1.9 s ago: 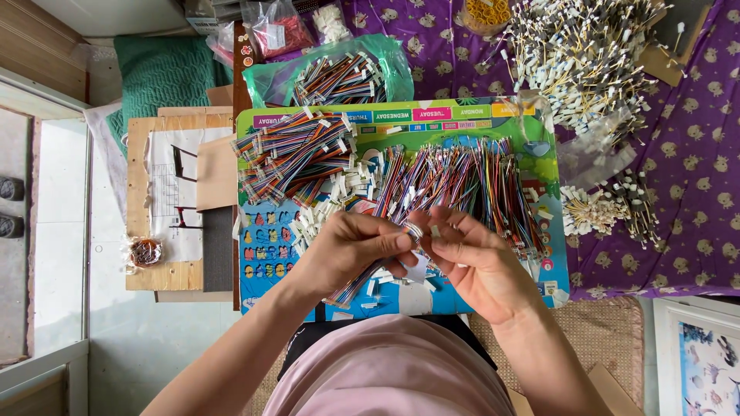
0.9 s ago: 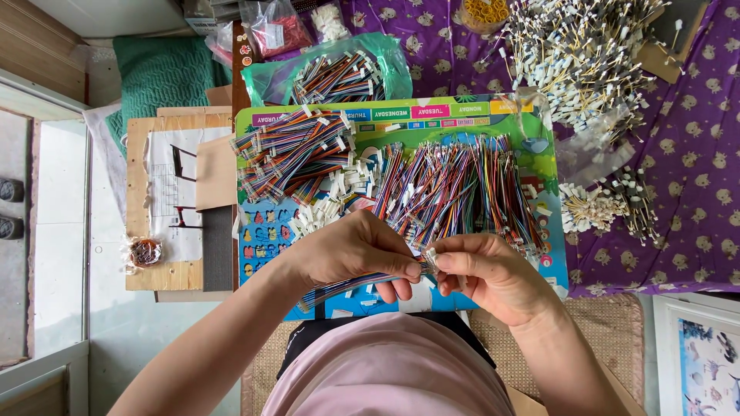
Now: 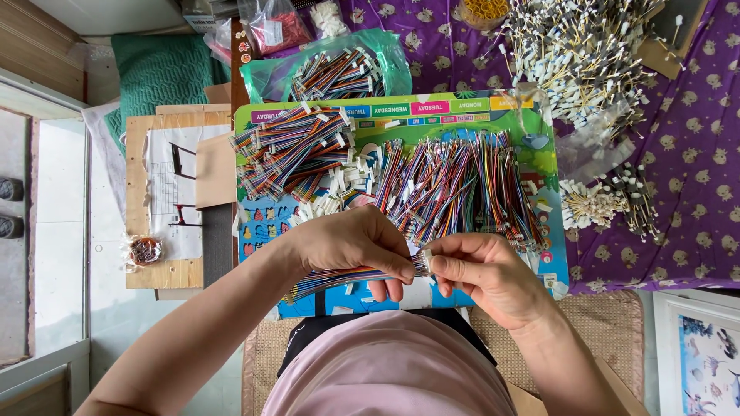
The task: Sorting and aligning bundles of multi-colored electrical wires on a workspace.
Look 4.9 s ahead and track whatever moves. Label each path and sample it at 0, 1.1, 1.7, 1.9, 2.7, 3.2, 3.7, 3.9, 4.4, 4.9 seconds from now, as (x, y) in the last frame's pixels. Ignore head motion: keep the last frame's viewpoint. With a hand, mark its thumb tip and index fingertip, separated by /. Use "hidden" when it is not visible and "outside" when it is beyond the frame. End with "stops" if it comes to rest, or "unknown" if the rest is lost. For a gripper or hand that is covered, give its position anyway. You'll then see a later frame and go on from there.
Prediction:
multicolored wire ribbon with connector: (353, 275) (353, 268) (355, 272) (356, 267) (399, 244) (303, 164) hidden hidden hidden hidden
left hand: (415, 279)/(422, 278) (419, 268)/(420, 270) (423, 265)/(422, 272) (413, 259)/(416, 273) (406, 247)/(390, 261) (356, 194)/(361, 200) (380, 171)/(386, 162) (410, 198)/(417, 198) (409, 214)/(395, 230) (448, 248)/(439, 264)
right hand: (435, 262)/(421, 254) (433, 255)/(427, 256) (428, 257)/(423, 256) (430, 254)/(422, 251) (420, 250)/(416, 242) (436, 237)/(430, 235) (488, 224)/(500, 228) (502, 217)/(502, 225) (487, 226)/(487, 236) (481, 224)/(482, 239)

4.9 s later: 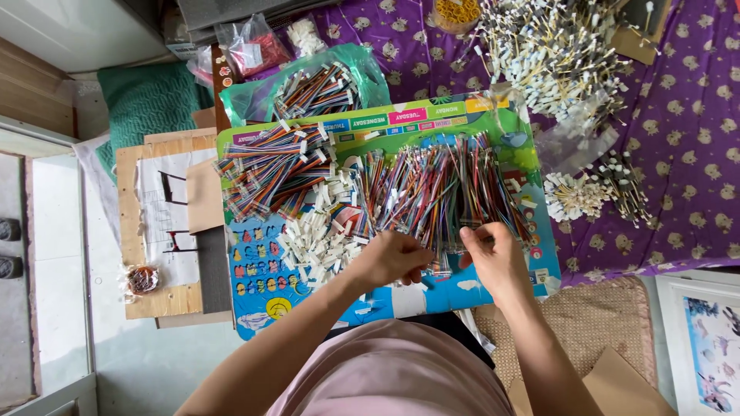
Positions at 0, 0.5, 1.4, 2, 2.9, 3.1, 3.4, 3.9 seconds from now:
multicolored wire ribbon with connector: hidden (421, 199) (390, 205) (368, 292) (364, 294) (365, 297) (362, 299) (348, 289)
left hand: (431, 254)/(425, 271) (408, 253)/(411, 267) (412, 230)/(423, 245) (413, 256)/(412, 265) (403, 262)/(404, 269) (402, 261)/(402, 270) (406, 265)/(404, 277) (383, 258)/(389, 265)
right hand: (463, 228)/(467, 241) (425, 256)/(406, 261) (414, 271)/(435, 305) (407, 230)/(400, 245) (421, 225)/(423, 282) (422, 233)/(429, 289) (430, 235)/(427, 293) (417, 269)/(405, 215)

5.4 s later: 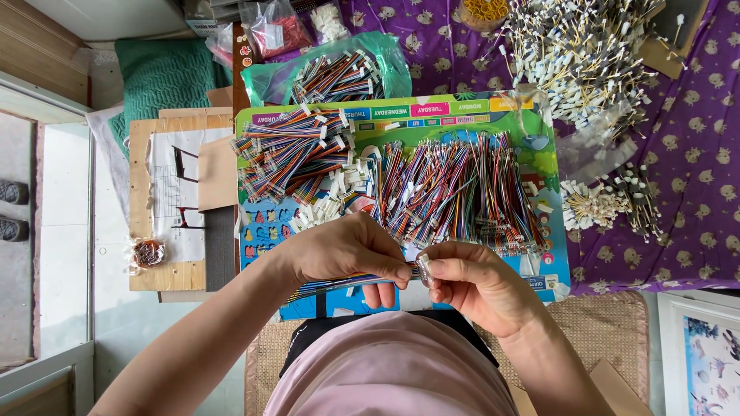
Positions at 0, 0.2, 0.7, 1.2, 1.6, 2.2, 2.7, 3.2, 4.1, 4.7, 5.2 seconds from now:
multicolored wire ribbon with connector: (353, 281) (350, 281) (347, 284) (344, 292) (361, 282) (381, 260) (278, 136) hidden hidden hidden hidden
handful of white plastic connectors: hidden hidden hidden hidden hidden hidden hidden (341, 214) (426, 256) (542, 215) (544, 221)
left hand: (410, 281)/(411, 285) (410, 283)/(411, 287) (406, 291)/(408, 291) (410, 285)/(402, 292) (398, 282)/(387, 299) (392, 260)/(377, 281) (320, 137)/(319, 115) (294, 230)/(295, 222) (405, 226)/(403, 224) (551, 206)/(497, 186) (560, 214)/(494, 204)
right hand: (435, 268)/(419, 255) (432, 269)/(418, 257) (429, 274)/(418, 267) (416, 271)/(414, 263) (409, 280)/(408, 277) (405, 263)/(405, 259) (311, 260)/(311, 228) (315, 232)/(325, 225) (422, 224)/(415, 229) (530, 202)/(532, 195) (515, 214)/(539, 220)

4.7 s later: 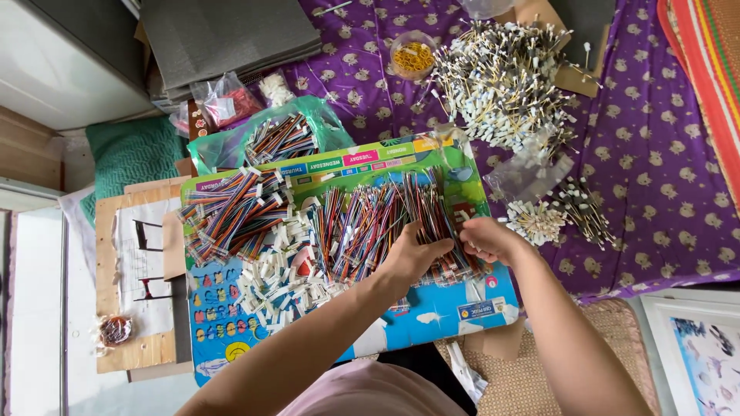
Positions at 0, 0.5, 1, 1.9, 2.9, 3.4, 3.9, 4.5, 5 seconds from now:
multicolored wire ribbon with connector: hidden hidden hidden hidden hidden (319, 252) (301, 237) (276, 262) (267, 336)
large pile of multicolored wires: (390, 229) (385, 234) (398, 235) (390, 238) (358, 235) stops
handful of white plastic connectors: (476, 245) (475, 251) (479, 258) (443, 268) (374, 286) (359, 320) (340, 319) (336, 311) (332, 304)
left hand: (458, 239)/(420, 224) (467, 245)/(419, 242) (476, 227)/(444, 250) (361, 239)/(346, 239) (338, 278)/(342, 277) (313, 270)/(341, 273) (312, 287)/(327, 288) (253, 218)/(274, 210) (297, 294)/(300, 302)
right hand: (462, 234)/(466, 227) (449, 248)/(470, 250) (460, 258)/(459, 254) (420, 248)/(432, 245) (355, 264)/(358, 280) (339, 283)/(326, 301) (323, 294)/(327, 314) (311, 338)/(329, 355) (309, 265)/(310, 285)

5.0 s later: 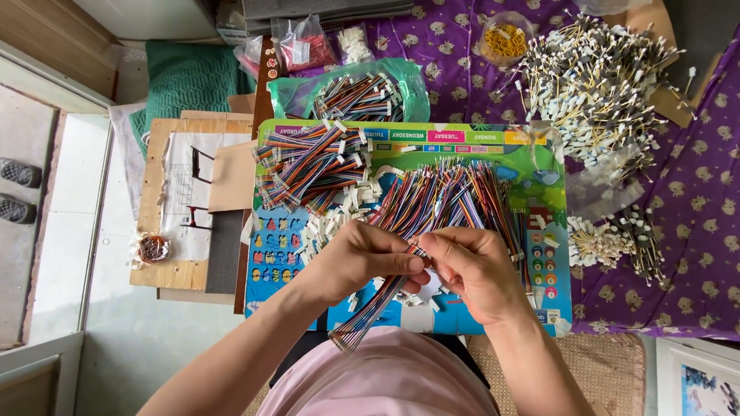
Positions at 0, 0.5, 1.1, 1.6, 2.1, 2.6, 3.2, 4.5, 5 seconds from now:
multicolored wire ribbon with connector: (379, 298) (371, 289) (350, 310) (356, 289) (338, 298) (344, 313) (342, 304) (345, 296) (344, 297)
handful of white plastic connectors: (444, 281) (451, 291) (432, 312) (441, 294) (446, 298) hidden hidden (448, 298) (447, 299)
left hand: (424, 265)/(424, 273) (414, 262)/(413, 272) (395, 294)/(397, 304) (406, 277)/(407, 285) (392, 299)/(397, 298) (407, 321)/(413, 316) (402, 308)/(405, 308) stops
right hand: (426, 237)/(421, 257) (432, 240)/(415, 255) (407, 279)/(396, 266) (417, 270)/(403, 263) (421, 278)/(401, 261) (412, 285)/(403, 254) (421, 294)/(408, 281) (426, 292)/(413, 281) (428, 298)/(415, 285)

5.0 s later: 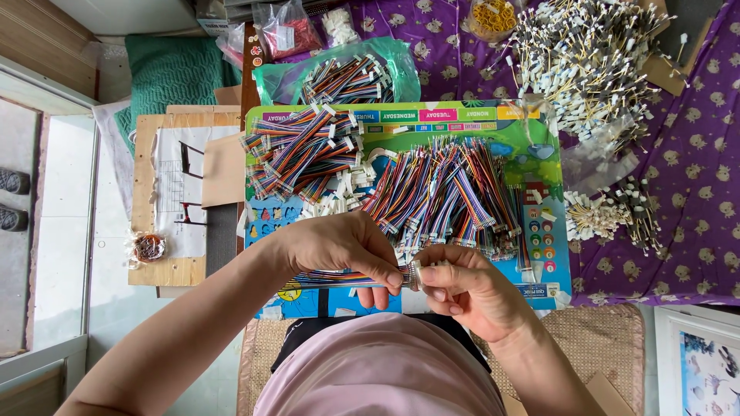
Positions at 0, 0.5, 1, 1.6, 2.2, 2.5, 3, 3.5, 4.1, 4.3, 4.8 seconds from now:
multicolored wire ribbon with connector: (341, 278) (341, 281) (336, 284) (339, 283) (339, 281) (344, 279) (386, 255) (307, 143) stops
multicolored wire ribbon with connector: hidden hidden hidden hidden hidden hidden hidden (475, 197) (467, 210) (458, 211) (428, 214)
handful of white plastic connectors: (445, 275) (448, 274) (454, 272) (449, 276) (444, 272) (446, 279) (442, 265) (465, 264) (490, 263) (472, 284) (467, 286)
left hand: (401, 287)/(408, 288) (403, 292)/(405, 293) (403, 285)/(397, 293) (402, 293)/(407, 290) (401, 278)/(403, 288) (394, 281)/(393, 294) (399, 263)/(382, 283) (357, 173)/(358, 172) (460, 231)/(459, 245) (447, 256)/(455, 255) (437, 265)/(441, 281)
right hand: (426, 275)/(412, 263) (424, 283)/(412, 271) (423, 280)/(423, 273) (413, 283)/(409, 275) (409, 274)/(409, 270) (405, 276)/(403, 271) (405, 263)/(404, 255) (495, 213)/(488, 233) (478, 242)/(472, 254) (456, 263)/(476, 298) (433, 282)/(438, 302)

